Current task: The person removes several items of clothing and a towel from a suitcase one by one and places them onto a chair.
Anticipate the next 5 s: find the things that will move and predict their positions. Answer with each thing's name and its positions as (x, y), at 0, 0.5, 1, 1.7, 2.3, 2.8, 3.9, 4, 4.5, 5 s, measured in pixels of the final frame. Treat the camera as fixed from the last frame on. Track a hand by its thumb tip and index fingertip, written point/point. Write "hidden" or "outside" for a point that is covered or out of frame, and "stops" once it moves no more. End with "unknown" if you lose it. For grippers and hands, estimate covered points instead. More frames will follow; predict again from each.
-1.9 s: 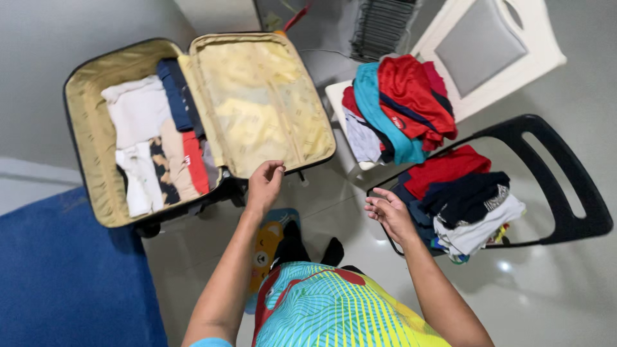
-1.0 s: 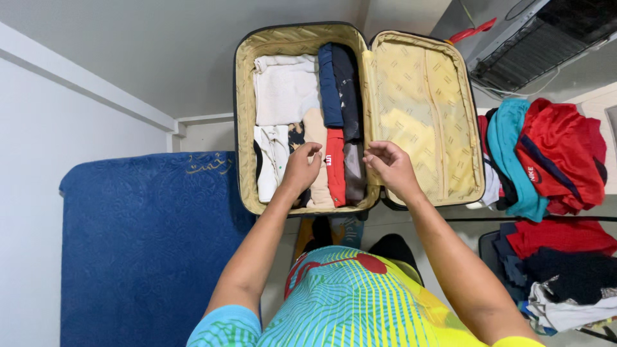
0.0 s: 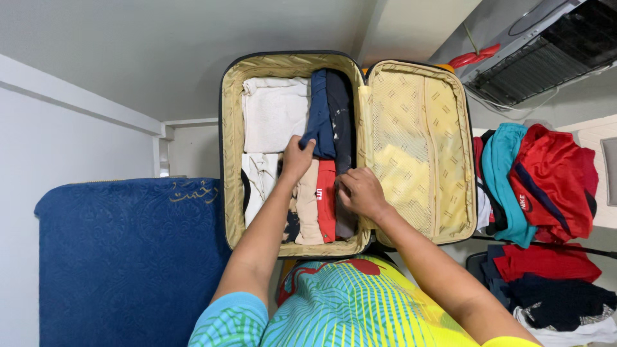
navy blue garment: (320, 118) (301, 194) (332, 247) (441, 292) (450, 323) outside outside outside outside outside
left hand: (312, 142)/(307, 145) (279, 197)/(283, 183) (322, 241)/(334, 236) (418, 291)/(417, 287) outside outside outside outside (509, 339)/(509, 328) outside
right hand: (342, 189)/(340, 182) (323, 185)/(324, 166) (335, 227)/(325, 216) (493, 306)/(471, 280) outside/(472, 336) outside outside outside outside outside

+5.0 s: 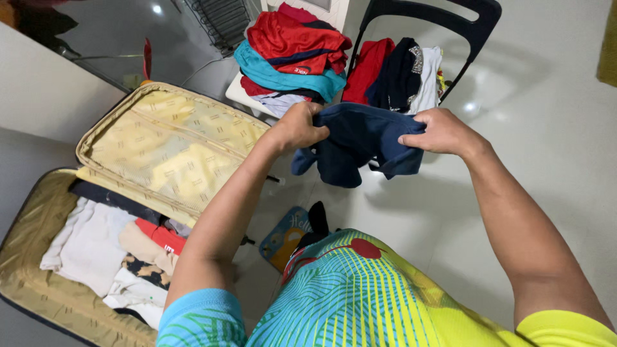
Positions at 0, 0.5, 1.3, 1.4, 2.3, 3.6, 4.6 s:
navy blue garment: (361, 141) (364, 123) (368, 92) (371, 88) (399, 125) (439, 82) (420, 84)
left hand: (323, 133)/(331, 118) (335, 92)/(322, 97) (378, 71)/(383, 57) (385, 60)/(385, 50) (371, 119)/(364, 88) (362, 81)/(356, 80) (318, 96)/(311, 89)
right hand: (405, 143)/(416, 140) (413, 118)/(419, 118) (385, 107)/(399, 58) (361, 136)/(375, 85) (395, 107)/(401, 86) (447, 64)/(452, 61) (367, 105)/(369, 93)

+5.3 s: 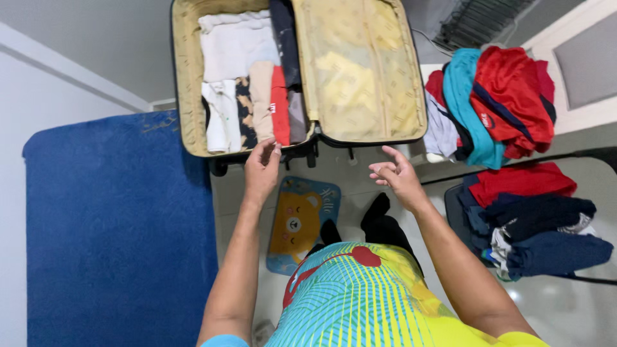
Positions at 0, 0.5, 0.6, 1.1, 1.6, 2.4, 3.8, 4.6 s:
black and white patterned garment: (285, 40) (285, 40) (285, 40) (269, 30) (261, 38) (216, 110) (331, 209) (373, 244)
left hand: (277, 149)/(275, 141) (223, 134)/(221, 127) (216, 124)/(214, 118) (235, 117)/(225, 104) (235, 124)/(229, 114) (203, 97)/(212, 98) (319, 170)/(320, 172) (355, 232)/(351, 230)
right hand: (380, 167)/(384, 148) (297, 123)/(296, 113) (282, 109)/(282, 99) (270, 80)/(284, 49) (269, 69)/(285, 46) (241, 114)/(231, 108) (370, 225)/(364, 221) (421, 247)/(419, 244)

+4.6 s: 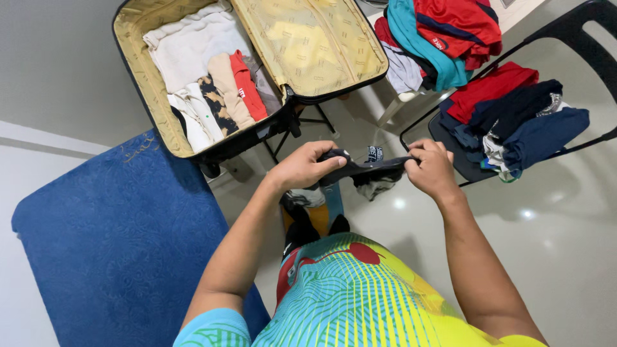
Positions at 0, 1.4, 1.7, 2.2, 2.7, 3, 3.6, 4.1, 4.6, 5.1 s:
black and white patterned garment: (366, 173) (410, 131) (416, 125) (471, 96) (462, 108) (513, 131) (515, 103) (509, 130) (529, 152) (511, 115)
left hand: (343, 162)/(340, 164) (412, 101)/(420, 92) (431, 113)/(446, 93) (537, 42)/(541, 39) (448, 23)/(445, 19) (484, 93)/(475, 59) (546, 80)/(555, 69) (519, 67)/(523, 58) (475, 67)/(474, 65) (474, 52)/(472, 48)
right hand: (411, 162)/(410, 161) (433, 123)/(439, 109) (429, 114)/(445, 97) (431, 125)/(448, 112) (530, 129)/(549, 114) (558, 106)/(580, 80) (555, 82)/(601, 60) (541, 105)/(553, 103) (570, 122)/(569, 130) (532, 119)/(531, 118)

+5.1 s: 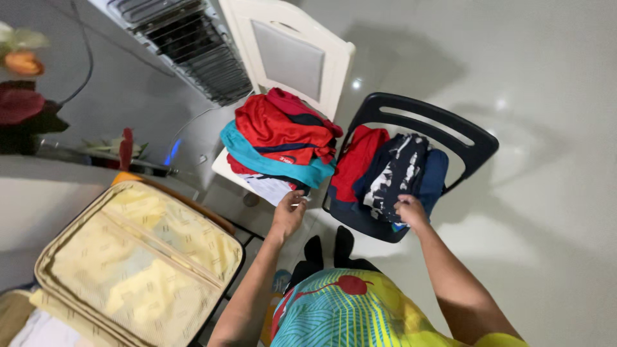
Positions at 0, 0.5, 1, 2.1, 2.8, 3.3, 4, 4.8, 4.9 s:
left hand: (304, 202)/(302, 192) (250, 231)/(247, 222) outside outside outside outside outside outside outside
right hand: (396, 202)/(398, 195) (332, 224)/(329, 212) (275, 274)/(267, 253) outside/(97, 346) outside outside outside outside outside

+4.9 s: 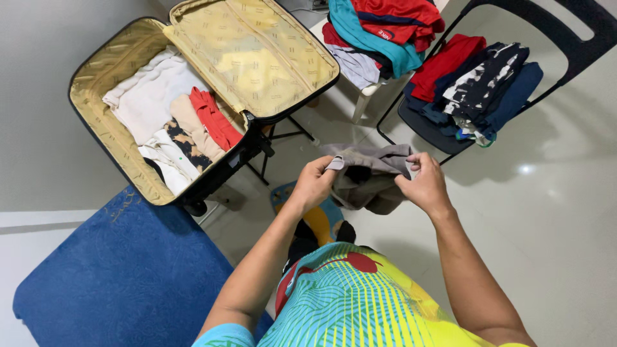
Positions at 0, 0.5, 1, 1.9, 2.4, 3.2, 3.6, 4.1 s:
gray garment: (369, 175) (369, 193) (392, 171) (405, 117) (425, 61) (502, 91) (499, 113) (509, 74)
left hand: (339, 164)/(345, 166) (358, 187)/(361, 175) (344, 155)/(345, 151) (415, 99)/(422, 86) outside (531, 79)/(539, 66) (504, 65)/(503, 50) (386, 87)/(381, 80)
right hand: (400, 174)/(412, 166) (402, 183)/(388, 180) (446, 173)/(435, 163) (438, 96)/(433, 88) (469, 73)/(456, 70) (534, 78)/(564, 56) (523, 97)/(528, 91) (534, 83)/(545, 77)

